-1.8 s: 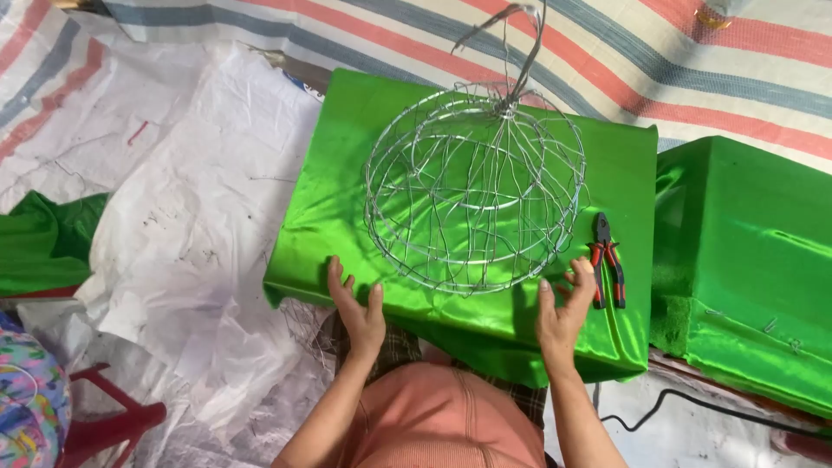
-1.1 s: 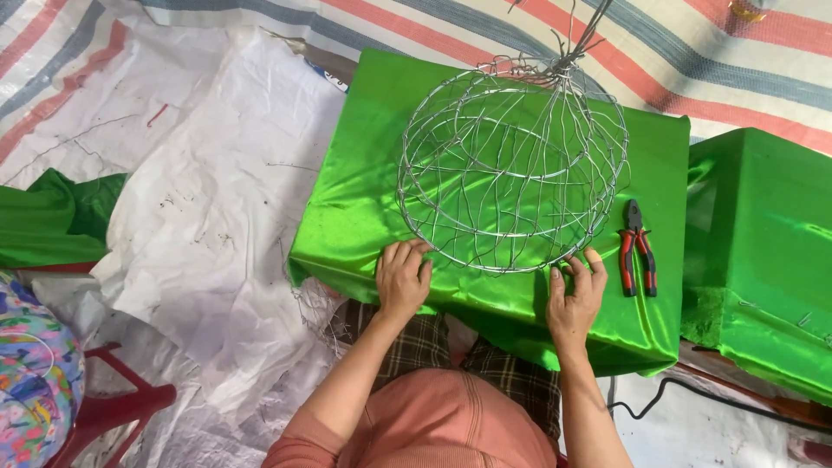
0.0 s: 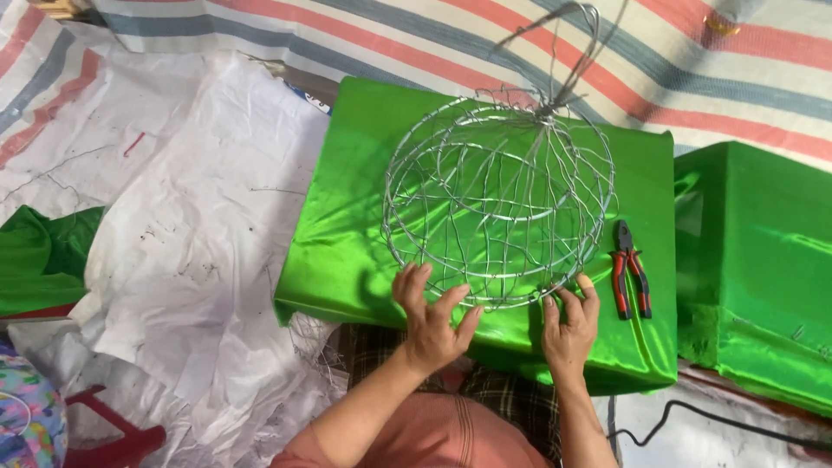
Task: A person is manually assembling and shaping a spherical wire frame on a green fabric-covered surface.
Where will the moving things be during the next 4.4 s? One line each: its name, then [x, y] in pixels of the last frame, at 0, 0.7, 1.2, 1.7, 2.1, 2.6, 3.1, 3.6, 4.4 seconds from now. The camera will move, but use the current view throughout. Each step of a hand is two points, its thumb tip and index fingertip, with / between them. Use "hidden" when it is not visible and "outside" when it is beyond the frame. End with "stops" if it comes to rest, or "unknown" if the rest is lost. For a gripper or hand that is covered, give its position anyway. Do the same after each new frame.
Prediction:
spherical wire frame: [501, 199] [497, 156] [493, 140] [477, 158] [471, 171] [479, 175] stops
left hand: [482, 306]/[466, 287] [451, 171]/[469, 176] [431, 142]/[455, 130] [418, 175]/[435, 165] [456, 329]/[455, 308] [462, 291]/[458, 275] [482, 283]/[482, 277] [492, 288]/[493, 279] [499, 291]/[503, 288]
right hand: [550, 297]/[555, 288] [561, 300]/[565, 287] [532, 284]/[545, 263] [513, 280]/[502, 272] [505, 297]/[499, 279] [503, 307]/[499, 284] [517, 311]/[517, 295] stops

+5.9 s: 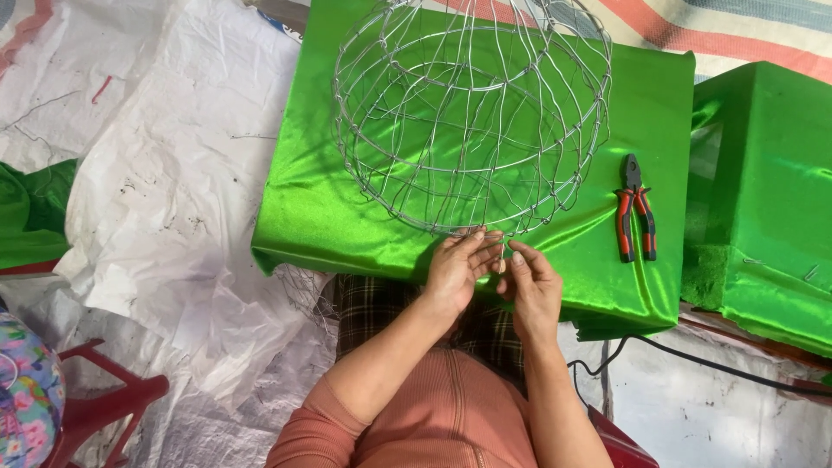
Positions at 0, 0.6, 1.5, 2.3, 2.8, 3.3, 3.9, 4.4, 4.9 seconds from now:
spherical wire frame: [472, 112] [474, 109] [470, 110] [473, 114] [463, 117] [464, 123] [464, 132] [488, 135] [469, 138]
left hand: [485, 231]/[487, 228] [494, 233]/[493, 234] [488, 269]/[478, 252] [497, 272]/[490, 234] [481, 259]/[486, 243] [488, 266]/[495, 225] [495, 301]/[499, 262] unknown
right hand: [518, 255]/[513, 243] [520, 233]/[513, 228] [503, 232]/[499, 242] [504, 234]/[498, 243] [508, 235]/[497, 243] [515, 259]/[514, 245] [530, 265]/[533, 249] [526, 279]/[536, 265] [513, 283]/[511, 261]

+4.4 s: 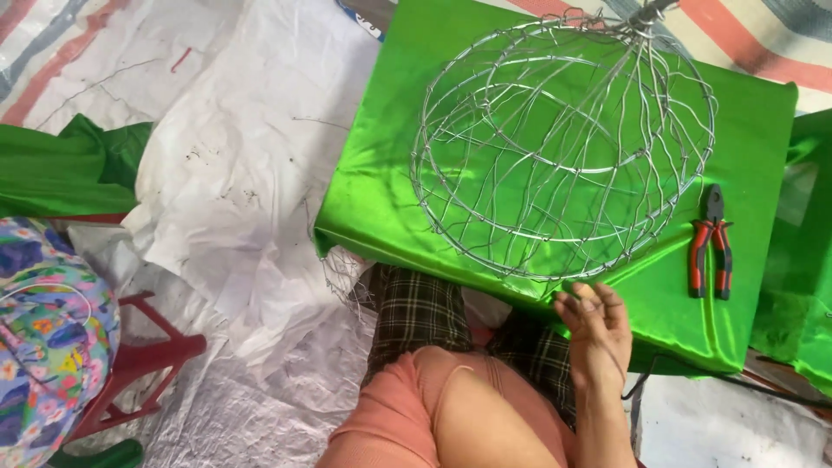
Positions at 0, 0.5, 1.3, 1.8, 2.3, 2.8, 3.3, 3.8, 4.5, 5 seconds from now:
spherical wire frame: [563, 147] [543, 147] [538, 132] [537, 131] [539, 129] [542, 124] [543, 127] [549, 128] [561, 122] [550, 136]
right hand: [583, 300]/[595, 286] [570, 302]/[568, 279] [567, 301]/[565, 269] [569, 299]/[560, 268] [554, 301]/[579, 273] [534, 278]/[587, 246] [533, 274]/[577, 251] [530, 270]/[575, 261] [547, 260]/[589, 268] [568, 299]/[564, 282]

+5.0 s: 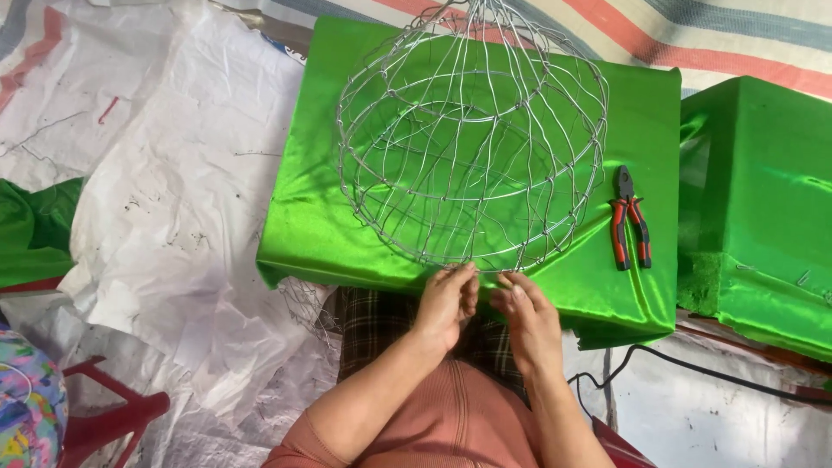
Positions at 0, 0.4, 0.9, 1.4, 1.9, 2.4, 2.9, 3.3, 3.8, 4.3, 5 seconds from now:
left hand: [474, 265]/[477, 278] [467, 270]/[468, 270] [458, 276]/[438, 251] [466, 275]/[442, 253] [469, 275]/[450, 254] [468, 277]/[450, 254] [474, 282]/[453, 255] [467, 281]/[445, 253] [472, 282]/[445, 256] [469, 282]/[440, 252] [469, 282]/[439, 251]
right hand: [514, 289]/[509, 274] [492, 272]/[494, 270] [498, 270]/[502, 263] [503, 270]/[510, 262] [515, 270]/[520, 264] [515, 274]/[512, 266] [517, 277]/[517, 274] [503, 273]/[510, 270] [498, 274]/[503, 271] [498, 280]/[488, 275] [498, 272]/[483, 277]

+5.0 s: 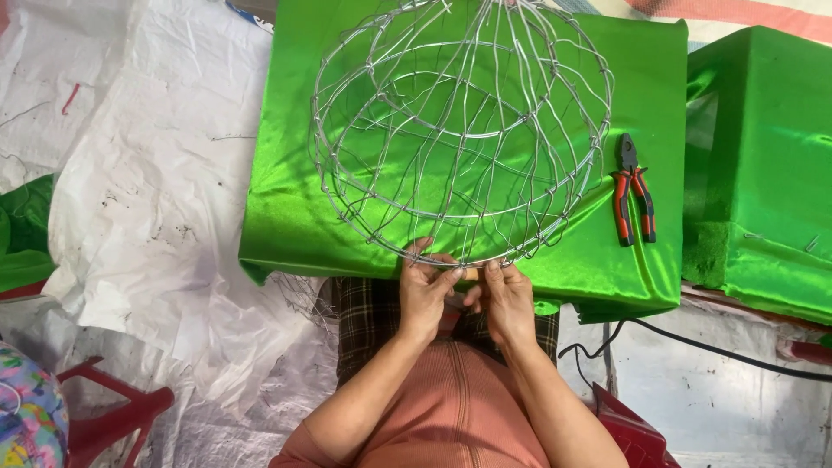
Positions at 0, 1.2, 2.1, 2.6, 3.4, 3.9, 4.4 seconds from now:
spherical wire frame: [462, 131] [469, 158] [492, 136] [447, 143] [436, 135] stops
left hand: [462, 271]/[429, 238] [395, 240]/[391, 203] outside [499, 30]/outside [487, 71]/outside [395, 303]/[381, 290] [386, 275]/[387, 261]
right hand: [492, 258]/[476, 265] [592, 258]/[594, 244] [597, 266]/[601, 252] [550, 261]/[554, 244] [516, 260]/[527, 238] [496, 265]/[498, 254] [497, 288]/[499, 276]

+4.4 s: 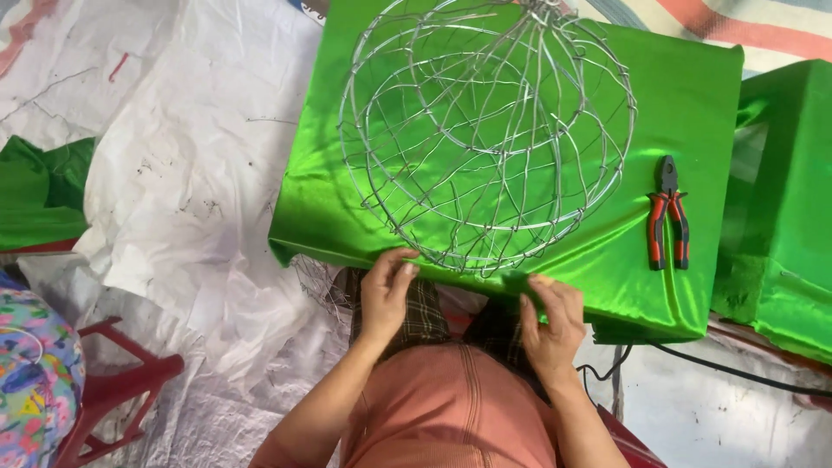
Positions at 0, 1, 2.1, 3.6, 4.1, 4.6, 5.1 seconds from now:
left hand: [412, 267]/[414, 254] [450, 254]/[453, 246] [441, 243]/[440, 215] [442, 256]/[443, 252] [414, 269]/[419, 246] [432, 257]/[470, 227] [443, 258]/[465, 243]
right hand: [522, 293]/[526, 281] [454, 302]/[453, 273] [453, 284]/[455, 260] [450, 280]/[455, 266] [456, 296]/[460, 264] [473, 302]/[473, 282] [458, 300]/[469, 263]

